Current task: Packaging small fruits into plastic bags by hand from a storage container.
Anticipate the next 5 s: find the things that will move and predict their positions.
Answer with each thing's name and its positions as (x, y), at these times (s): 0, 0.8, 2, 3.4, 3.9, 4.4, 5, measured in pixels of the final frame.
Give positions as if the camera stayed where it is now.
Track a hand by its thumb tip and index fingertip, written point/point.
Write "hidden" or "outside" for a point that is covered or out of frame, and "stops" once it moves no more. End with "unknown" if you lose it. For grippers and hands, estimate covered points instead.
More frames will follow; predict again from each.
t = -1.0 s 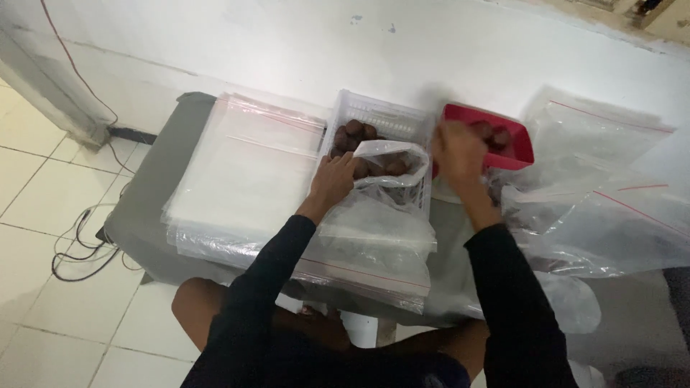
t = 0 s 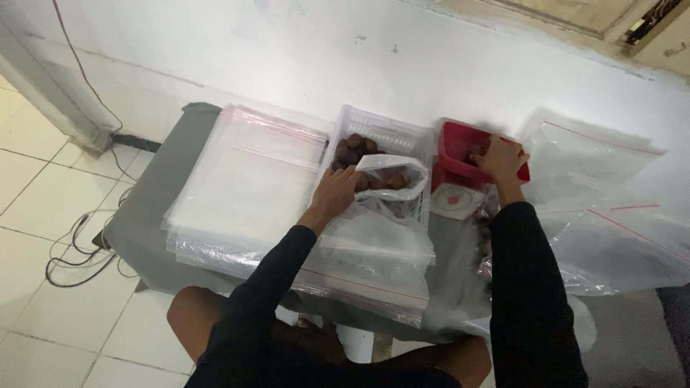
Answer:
thin white plastic bag: (390, 181) (388, 180) (381, 181) (381, 180) (382, 179) (379, 180) (375, 179)
handful of small brown fruits: (482, 157) (439, 166) hidden hidden hidden hidden hidden
small round brown fruit: (496, 156) (496, 156) (496, 156) (490, 158) (464, 137) (393, 173) hidden
right hand: (472, 153)/(489, 147) (424, 166)/(441, 157) (403, 174)/(406, 182) (482, 161)/(502, 160) (452, 138)/(461, 132) (383, 169)/(397, 181) (389, 174)/(391, 170)

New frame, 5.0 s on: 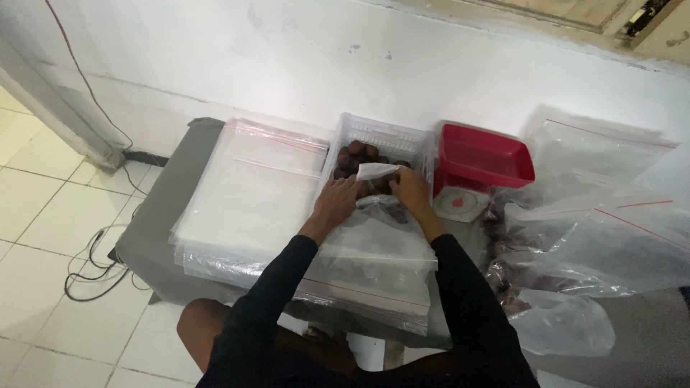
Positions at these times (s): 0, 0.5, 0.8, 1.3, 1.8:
thin white plastic bag: (376, 186) (378, 186) (379, 183) (389, 192) (390, 197)
left hand: (354, 196)/(361, 183) (352, 195)/(359, 184) (350, 189)/(356, 179) (346, 180)/(340, 181) (355, 183)/(344, 181)
right hand: (390, 180)/(393, 177) (405, 182)/(406, 176) (403, 178)/(410, 177) (436, 189)/(439, 200) (434, 199)/(435, 202)

